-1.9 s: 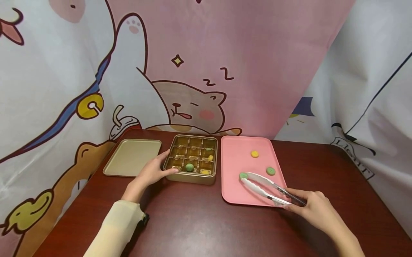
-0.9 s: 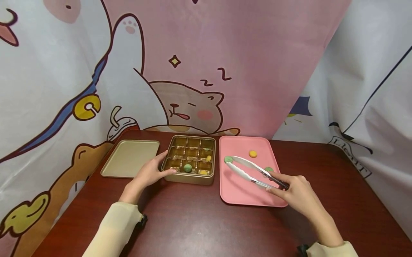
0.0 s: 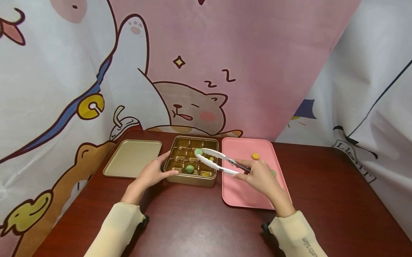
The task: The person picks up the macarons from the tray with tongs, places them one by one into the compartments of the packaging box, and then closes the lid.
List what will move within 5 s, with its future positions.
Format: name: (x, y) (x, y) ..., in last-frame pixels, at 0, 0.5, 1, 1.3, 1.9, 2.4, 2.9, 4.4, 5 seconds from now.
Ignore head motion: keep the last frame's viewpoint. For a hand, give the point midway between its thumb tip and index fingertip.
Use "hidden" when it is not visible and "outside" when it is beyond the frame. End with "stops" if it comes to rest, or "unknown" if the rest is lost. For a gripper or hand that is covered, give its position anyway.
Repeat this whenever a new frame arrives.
white-tipped metal tongs: (225, 163) (221, 164) (229, 163) (241, 162) (267, 163) (277, 167) (279, 170) (279, 168) (271, 162)
green macaron: (198, 152) (195, 155) (192, 160) stops
yellow macaron: (256, 156) (256, 156) (256, 156) (256, 156) (256, 156) (256, 156) (257, 156) (255, 152) (248, 146)
right hand: (238, 169) (233, 169) (241, 168) (254, 166) (279, 168) (288, 172) (290, 177) (288, 173) (281, 167)

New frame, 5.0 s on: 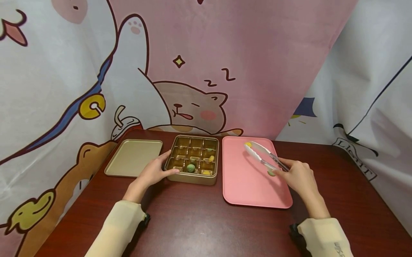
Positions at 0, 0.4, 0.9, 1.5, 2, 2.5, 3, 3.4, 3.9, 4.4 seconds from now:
white-tipped metal tongs: (271, 160) (261, 154) (244, 150) (227, 149) (219, 151) (225, 148) (246, 151) (271, 160) (295, 178) (300, 187)
yellow macaron: (248, 145) (238, 140) (222, 136) (206, 137) (197, 140) (197, 148) stops
right hand: (282, 165) (272, 160) (256, 156) (237, 155) (228, 155) (236, 155) (260, 158) (284, 167) (307, 182) (315, 192)

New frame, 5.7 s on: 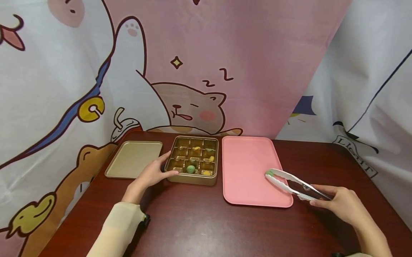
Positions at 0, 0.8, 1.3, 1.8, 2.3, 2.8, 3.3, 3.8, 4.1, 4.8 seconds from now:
white-tipped metal tongs: (301, 188) (297, 187) (280, 177) (247, 167) (212, 165) (209, 163) (247, 155) (291, 154) (307, 158) (315, 169)
green macaron: (270, 173) (265, 173) (250, 164) (218, 159) (184, 161) (181, 166) (177, 170) stops
right hand: (317, 195) (313, 194) (296, 181) (263, 170) (227, 167) (222, 166) (262, 159) (304, 159) (320, 164) (329, 174)

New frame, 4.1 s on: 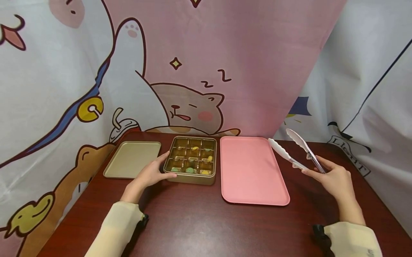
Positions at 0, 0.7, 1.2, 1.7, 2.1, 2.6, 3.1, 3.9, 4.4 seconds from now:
white-tipped metal tongs: (303, 157) (310, 168) (310, 170) (310, 170) (311, 172) (311, 172) (312, 175) stops
right hand: (315, 162) (324, 172) (324, 175) (325, 176) (326, 177) (326, 175) (325, 166) (273, 151) (236, 154)

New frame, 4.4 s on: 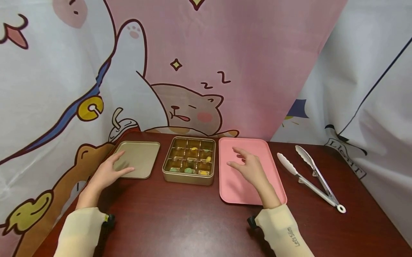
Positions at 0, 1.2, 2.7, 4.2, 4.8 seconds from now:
square gold tin lid: (133, 159) (133, 159) (129, 173) (140, 139) (168, 124)
left hand: (132, 160) (109, 167) (107, 175) (112, 140) (139, 123)
right hand: (235, 155) (179, 188) (149, 186) (175, 148) (203, 134)

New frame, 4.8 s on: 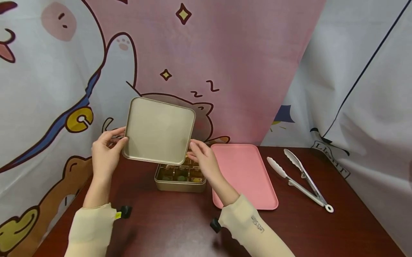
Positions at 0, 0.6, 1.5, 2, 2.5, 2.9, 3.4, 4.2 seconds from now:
square gold tin lid: (159, 132) (176, 137) (182, 156) (182, 162) (182, 163) (183, 163) (182, 163) (182, 167)
left hand: (130, 132) (148, 137) (162, 152) (163, 159) (164, 159) (165, 160) (165, 153) (169, 150)
right hand: (194, 141) (215, 140) (211, 153) (208, 158) (209, 160) (209, 161) (209, 153) (209, 149)

